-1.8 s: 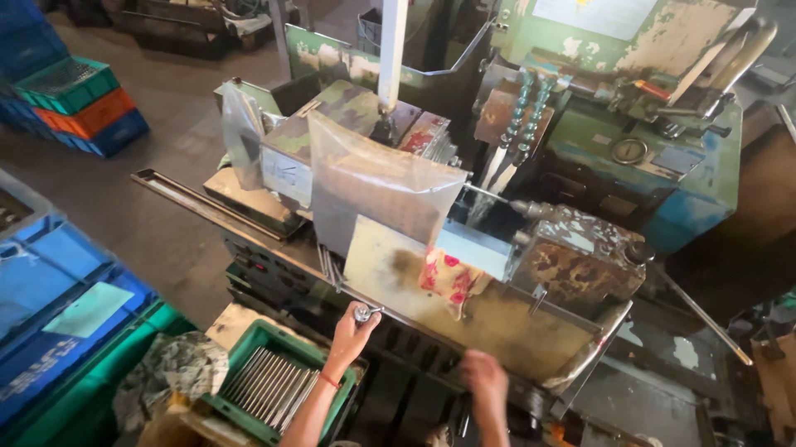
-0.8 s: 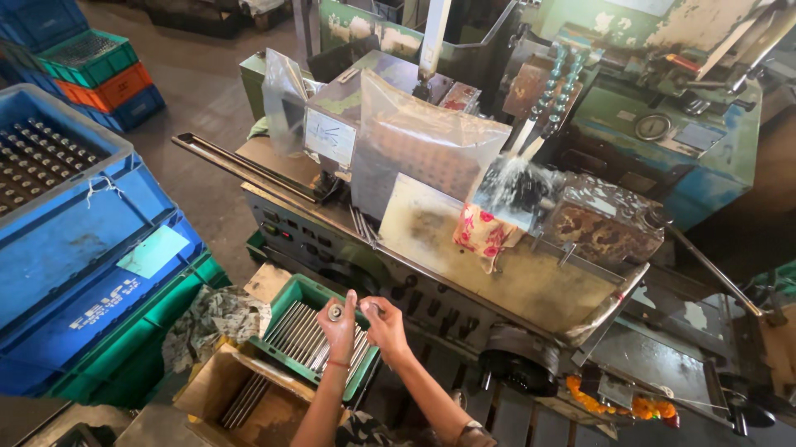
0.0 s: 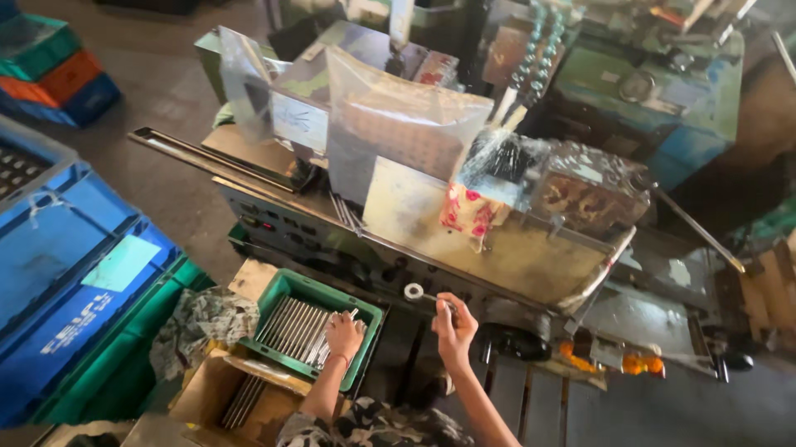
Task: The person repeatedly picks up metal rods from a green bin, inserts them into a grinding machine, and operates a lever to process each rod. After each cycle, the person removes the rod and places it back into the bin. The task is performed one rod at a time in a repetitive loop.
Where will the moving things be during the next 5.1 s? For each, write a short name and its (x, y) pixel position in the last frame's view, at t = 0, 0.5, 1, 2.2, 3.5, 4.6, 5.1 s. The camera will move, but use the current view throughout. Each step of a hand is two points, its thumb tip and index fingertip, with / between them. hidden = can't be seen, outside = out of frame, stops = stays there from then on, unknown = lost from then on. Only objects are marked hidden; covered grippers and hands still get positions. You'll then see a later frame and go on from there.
steel rod: hidden hidden hidden (313, 344) (407, 335) (425, 353) (419, 356)
metal ring clamp with screw stem: (414, 292) (453, 322) (467, 345) (438, 327) (421, 299) (431, 317) (427, 331)
small metal key: (448, 315) (481, 350) (498, 371) (466, 350) (453, 316) (467, 338) (459, 353)
left hand: (364, 312)/(345, 302) (319, 334)/(297, 324) (275, 379)/(257, 380) (310, 352)/(310, 345) (441, 305)/(434, 306) (452, 318)/(443, 318) (448, 331)/(439, 331)
right hand: (442, 302)/(441, 295) (472, 338)/(472, 332) (490, 361)/(488, 354) (458, 340)/(456, 334) (457, 312)/(453, 322) (464, 344)/(475, 359) (452, 361)/(469, 375)

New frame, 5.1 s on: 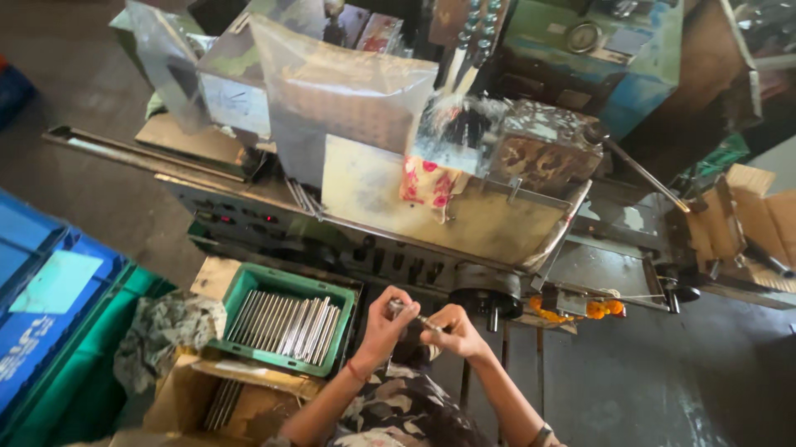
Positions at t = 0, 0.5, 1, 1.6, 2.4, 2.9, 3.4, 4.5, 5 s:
steel rod: (391, 333) (309, 355) (352, 308) (450, 172) (439, 150) (439, 140) (453, 121) (434, 118) (448, 100)
metal ring clamp with screw stem: (397, 307) (293, 333) (343, 275) hidden hidden hidden (429, 105) (414, 113) (415, 102)
metal ring clamp with screw stem: hidden hidden hidden hidden hidden (413, 116) (428, 112) (402, 119) (420, 89)
long metal tailstock lever: (647, 175) (647, 175) (647, 175) (638, 180) (632, 187) (630, 187) (635, 177) (635, 169) (640, 169)
small metal key: (430, 324) (452, 335) (494, 282) hidden hidden hidden hidden hidden hidden
left hand: (417, 305)/(408, 306) (280, 322)/(291, 338) (339, 263)/(336, 282) (459, 136)/(453, 142) (434, 113)/(431, 118) (435, 114)/(426, 111) (450, 106)/(438, 103) (429, 105)/(409, 107) (436, 87)/(431, 100)
right hand: (424, 333)/(443, 343) (439, 324)/(444, 344) (486, 269)/(486, 291) (670, 198)/(670, 208) (673, 213)/(670, 238) (669, 226)/(668, 240) (681, 215)/(674, 230) (669, 217)/(666, 235) (605, 299)/(585, 302)

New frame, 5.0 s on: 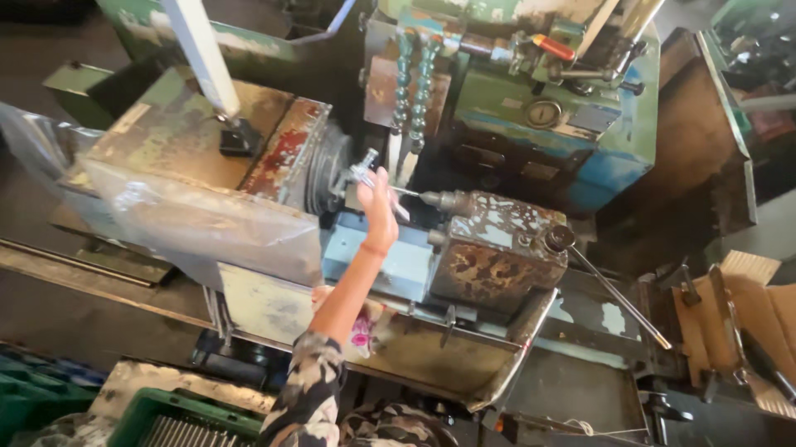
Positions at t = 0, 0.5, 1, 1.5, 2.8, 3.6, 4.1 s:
steel rod: (386, 196) (301, 306) (233, 393) (208, 446) (186, 411) hidden hidden
metal ring clamp with screw stem: (362, 173) (301, 302) (232, 388) (214, 432) (183, 405) (315, 408) (344, 423)
small metal key: hidden hidden (269, 391) hidden (237, 387) (359, 423) (385, 442)
left hand: (380, 171)/(375, 184) (322, 299)/(316, 307) (250, 370)/(244, 396) (225, 414)/(214, 438) (202, 398)/(209, 403) outside outside
right hand: (587, 404)/(564, 406) (543, 391)/(528, 394) (272, 381)/(273, 395) (254, 389)/(254, 403) (214, 385)/(216, 379) (344, 418)/(345, 407) (371, 435)/(371, 424)

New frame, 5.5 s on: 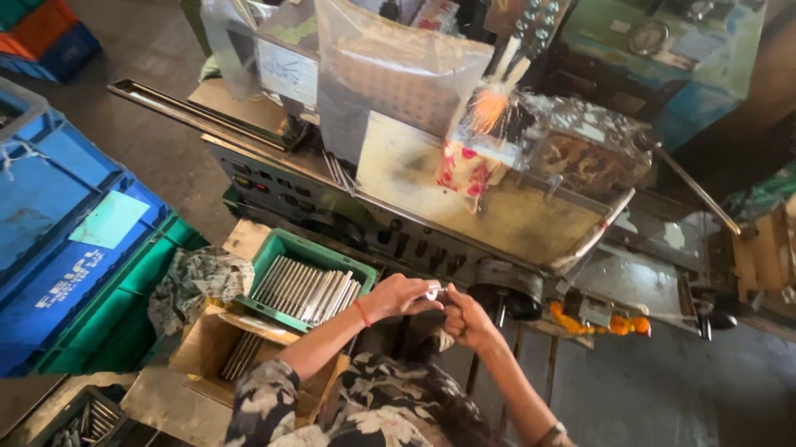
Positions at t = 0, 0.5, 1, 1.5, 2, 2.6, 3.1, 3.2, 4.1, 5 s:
steel rod: (420, 298) (405, 300) (429, 295) (416, 307) (399, 315) (351, 309) (366, 285) (389, 270) (483, 143) (481, 132)
metal ring clamp with screw stem: (432, 292) (424, 264) (440, 274) (429, 266) (416, 277) (343, 285) (358, 250) hidden hidden hidden
long metal tailstock lever: (698, 190) (698, 190) (698, 190) (698, 190) (698, 190) (698, 190) (698, 190) (698, 190) (681, 198) (676, 203)
small metal key: hidden (452, 281) (475, 297) (462, 288) (442, 295) (453, 314) (511, 280) hidden hidden hidden
left hand: (437, 302)/(434, 284) (441, 268)/(435, 268) (463, 281)/(453, 276) (447, 271)/(441, 272) (437, 280)/(428, 283) (343, 274)/(337, 289) (358, 246)/(353, 255) (397, 229)/(392, 228) (485, 101)/(479, 109) (478, 101)/(474, 100)
right hand: (453, 285)/(442, 299) (449, 279)/(454, 274) (471, 296)/(467, 284) (458, 295)/(452, 304) (447, 293)/(435, 314) (438, 305)/(454, 319) (500, 269)/(511, 283) (535, 252)/(541, 266) (708, 220)/(703, 242) (712, 235)/(703, 258)

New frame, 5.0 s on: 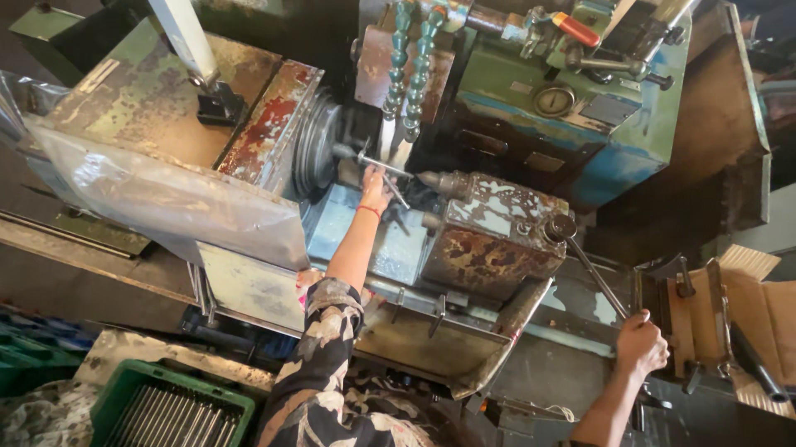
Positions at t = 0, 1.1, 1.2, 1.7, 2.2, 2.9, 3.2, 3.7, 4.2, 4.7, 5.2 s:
steel rod: (386, 165) (387, 176) (387, 180) (382, 171) (382, 170) (396, 180) (348, 274) (241, 348) (211, 375) (217, 404) (206, 416)
steel rod: (393, 189) (394, 173) (394, 176) (387, 167) (388, 167) (393, 164) (393, 164) (393, 164) hidden hidden hidden
metal ring clamp with screw stem: (363, 156) (364, 164) (365, 162) (357, 162) (358, 162) (374, 146) (340, 242) (240, 343) (210, 369) (220, 403) (210, 416)
metal wrench: hidden hidden hidden hidden hidden hidden hidden (468, 276) (372, 330) (254, 397) (265, 396)
left hand: (384, 156)/(382, 152) (395, 160)/(377, 151) (397, 161)/(380, 153) (389, 155)/(365, 148) (390, 154)/(363, 144) (396, 150)/(387, 161) (360, 250)/(351, 257) (255, 338)/(249, 344) (203, 357)/(212, 349) (208, 387)/(213, 370) (201, 399)/(206, 380)
right hand: (647, 303)/(640, 325) (663, 294)/(655, 312) (662, 294)/(655, 311) (663, 292)/(656, 311) (648, 307)/(644, 323) (536, 416)/(530, 430) (532, 412)/(523, 411) (453, 275)/(473, 284) (394, 314)/(393, 307) (249, 395)/(261, 399) (266, 388)/(280, 392)

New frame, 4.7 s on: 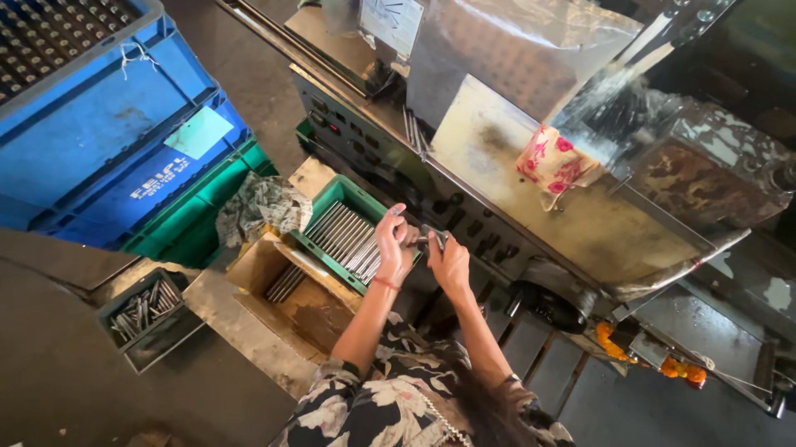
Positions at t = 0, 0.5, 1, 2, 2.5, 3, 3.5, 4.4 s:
steel rod: (400, 233) (399, 235) (416, 235) (418, 221) (413, 247) (369, 237) (384, 250) hidden
metal ring clamp with screw stem: (403, 233) (401, 236) (418, 234) (420, 218) (407, 228) (368, 234) (428, 195) (498, 292)
small metal key: hidden hidden hidden hidden (443, 235) (410, 235) (467, 214) (533, 309)
metal wrench: (432, 238) (442, 240) (449, 241) (659, 203) hidden hidden hidden hidden
left hand: (400, 217)/(405, 208) (401, 220)/(406, 208) (410, 214)/(417, 207) (432, 226)/(416, 218) (427, 219)/(418, 238) (385, 217)/(385, 233) (399, 240)/(390, 237) (312, 285)/(313, 285)
right hand: (430, 234)/(434, 243) (447, 233)/(452, 242) (444, 245)/(451, 248) (646, 191)/(656, 194) (452, 229)/(444, 239) (401, 224)/(397, 223) (457, 208)/(456, 205) (523, 299)/(522, 299)

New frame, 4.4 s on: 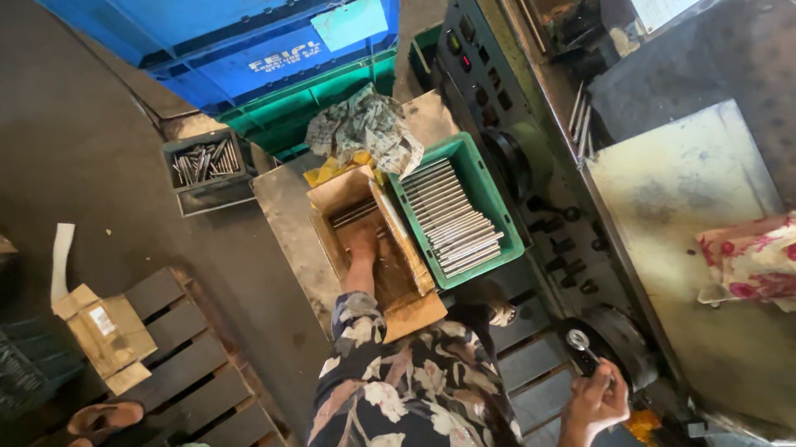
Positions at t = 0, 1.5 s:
metal ring clamp with screw stem: (577, 340) (556, 317)
left hand: (379, 225)/(378, 223) (560, 339)/(579, 322)
right hand: (605, 365)/(600, 361) (579, 315)/(564, 325)

